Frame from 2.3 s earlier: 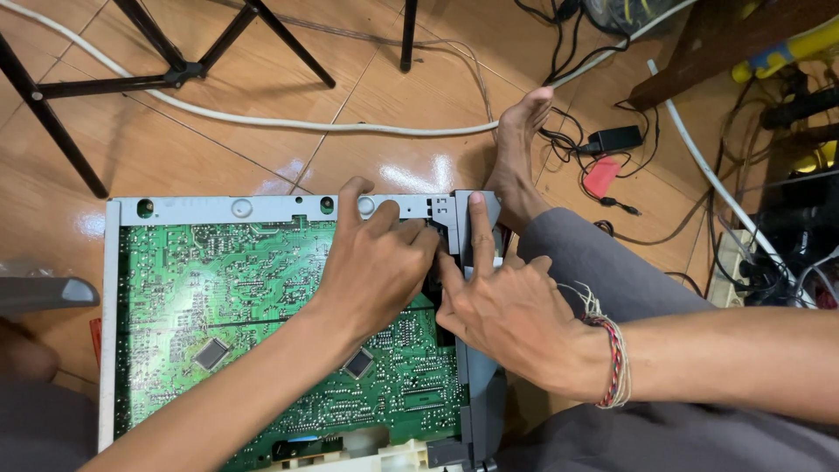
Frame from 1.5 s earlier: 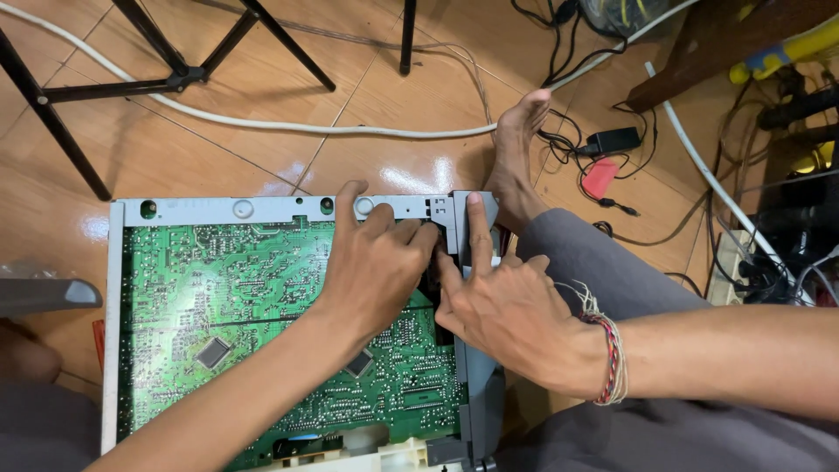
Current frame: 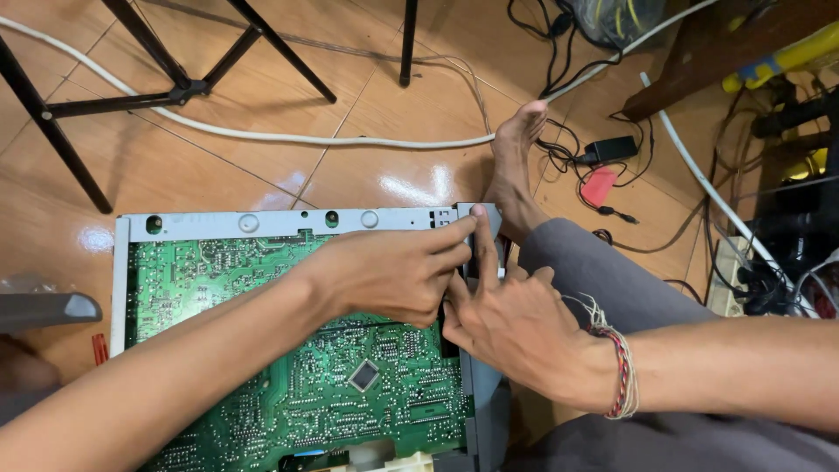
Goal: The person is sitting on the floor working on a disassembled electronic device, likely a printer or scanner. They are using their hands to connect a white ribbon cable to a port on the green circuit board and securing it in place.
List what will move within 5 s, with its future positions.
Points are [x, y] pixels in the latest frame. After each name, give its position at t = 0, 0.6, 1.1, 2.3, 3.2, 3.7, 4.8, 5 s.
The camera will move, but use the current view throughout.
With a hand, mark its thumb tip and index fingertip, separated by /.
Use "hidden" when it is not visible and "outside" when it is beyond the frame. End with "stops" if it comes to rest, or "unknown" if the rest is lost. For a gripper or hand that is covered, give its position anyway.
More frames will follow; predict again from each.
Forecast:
left hand: [423, 275]/[406, 268] [410, 287]/[393, 277] [429, 267]/[433, 261] [315, 245]/[305, 196] [320, 241]/[299, 203] stops
right hand: [450, 301]/[479, 262] [456, 328]/[478, 274] [476, 279]/[470, 252] [453, 247]/[453, 243] [441, 202]/[436, 203] [435, 199]/[432, 196] [438, 208]/[438, 202] [445, 214]/[443, 209]

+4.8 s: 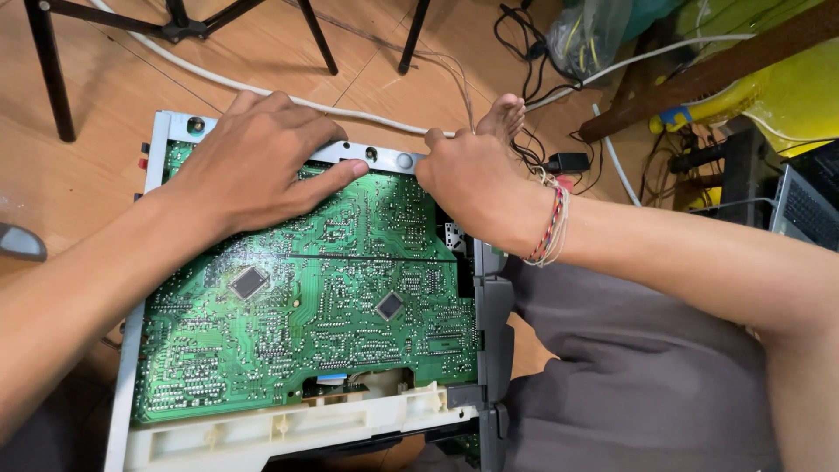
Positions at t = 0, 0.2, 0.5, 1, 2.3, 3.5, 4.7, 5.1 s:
left hand: [358, 169]/[330, 142] [357, 168]/[329, 142] [359, 169]/[328, 144] [360, 167]/[326, 148] [362, 166]/[333, 146] [364, 167]/[334, 148] [434, 204]/[428, 194] [426, 219]/[425, 200]
right hand: [448, 172]/[447, 168] [455, 176]/[452, 173] [445, 178]/[450, 177] [465, 184]/[461, 189] [462, 193]/[450, 199] [467, 203]/[462, 197] [502, 177]/[471, 171] [499, 180]/[468, 168]

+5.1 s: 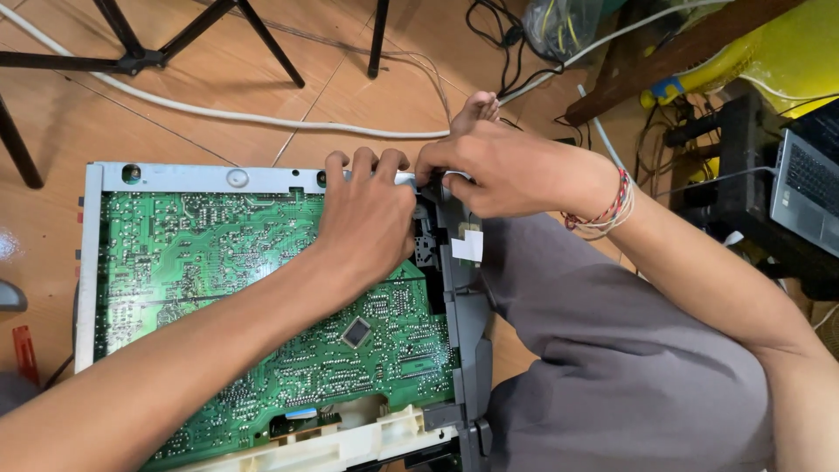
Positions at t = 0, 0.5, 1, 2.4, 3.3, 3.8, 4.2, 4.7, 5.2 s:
small white plastic clip: hidden hidden hidden hidden hidden hidden [415, 215] [418, 227] [417, 248]
left hand: [396, 226]/[393, 207] [400, 227]/[394, 206] [401, 223]/[392, 210] [404, 216]/[398, 212] [399, 223]/[390, 220] [412, 222]/[393, 213] [407, 230]/[398, 213] [406, 250]/[411, 216] [402, 258]/[405, 242]
right hand: [463, 183]/[429, 173] [462, 179]/[432, 177] [463, 174]/[434, 178] [453, 180]/[443, 183] [465, 168]/[444, 180] [458, 171]/[439, 176] [456, 183]/[441, 185] [443, 228]/[434, 228] [443, 250]/[429, 240]

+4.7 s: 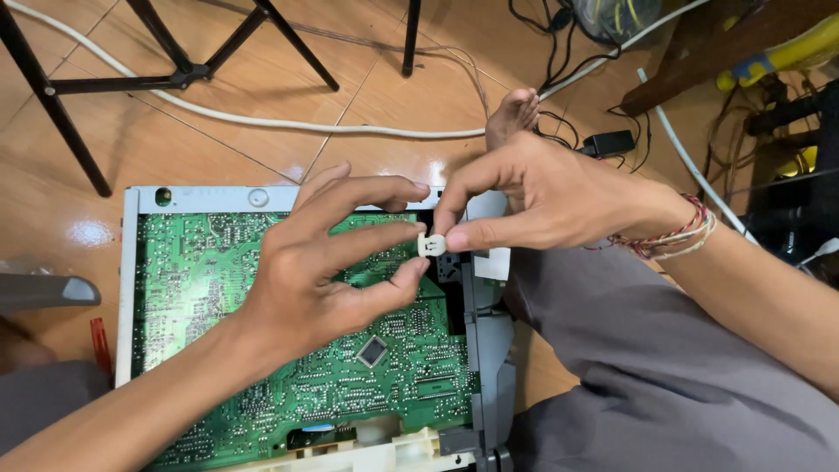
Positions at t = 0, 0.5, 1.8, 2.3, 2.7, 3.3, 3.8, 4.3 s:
small white plastic clip: [431, 244] [427, 269] [414, 275] [422, 276] [425, 281] [430, 278] [428, 259] [430, 186]
left hand: [418, 268]/[422, 233] [409, 280]/[410, 264] [390, 282]/[402, 272] [397, 279]/[396, 284] [399, 281]/[398, 286] [401, 287]/[412, 282] [407, 255]/[422, 247] [429, 197]/[424, 193]
right hand: [457, 244]/[451, 242] [456, 270]/[441, 258] [478, 168]/[470, 177] [442, 278]/[440, 287] [438, 280]/[448, 296] [444, 281]/[442, 294] [442, 249]/[444, 267] [449, 199]/[434, 198]

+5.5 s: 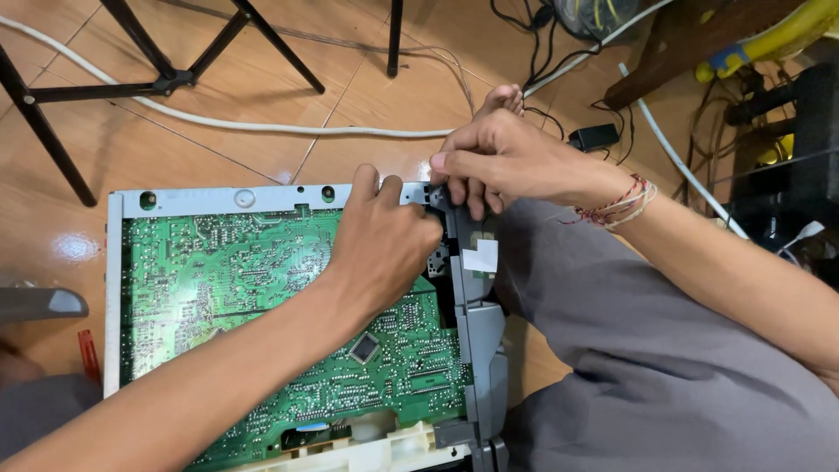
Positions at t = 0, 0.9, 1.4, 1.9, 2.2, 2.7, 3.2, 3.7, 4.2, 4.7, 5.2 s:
small white plastic clip: [435, 178] hidden hidden hidden hidden hidden hidden hidden [447, 167] stops
left hand: [411, 218]/[415, 231] [419, 215]/[421, 226] [427, 222]/[424, 232] [426, 224]/[423, 229] [427, 241]/[420, 248] [437, 226]/[435, 238] [411, 216]/[415, 225] [420, 223]/[423, 230] [423, 210]/[440, 192] [414, 215]/[426, 175] [414, 222]/[434, 171]
right hand: [444, 165]/[445, 193] [442, 172]/[452, 200] [444, 169]/[450, 198] [445, 168]/[450, 194] [441, 165]/[443, 191] [442, 165]/[447, 189] [449, 167]/[455, 195] [448, 164]/[452, 191] [464, 143]/[464, 162] [463, 150]/[461, 168] [463, 157]/[463, 172]

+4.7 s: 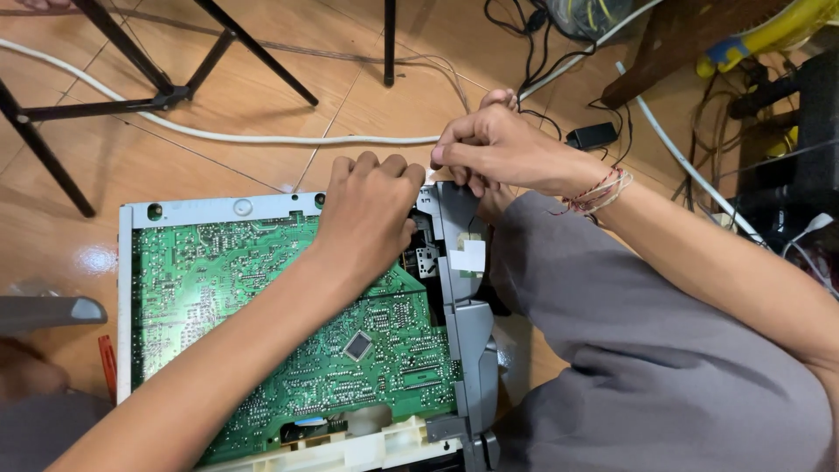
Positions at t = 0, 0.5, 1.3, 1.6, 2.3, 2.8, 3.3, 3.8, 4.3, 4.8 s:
left hand: [401, 221]/[410, 182] [402, 228]/[417, 178] [411, 245]/[412, 184] [409, 237]/[412, 186] [413, 240]/[413, 187] [411, 228]/[410, 185] [421, 226]/[414, 182] stops
right hand: [442, 157]/[442, 174] [443, 163]/[444, 179] [442, 166]/[442, 181] [443, 166]/[439, 181] [443, 167]/[441, 180] [441, 166]/[446, 181] [441, 163]/[443, 181] [479, 259]/[452, 257] [474, 268]/[470, 253] [479, 250]/[455, 251]

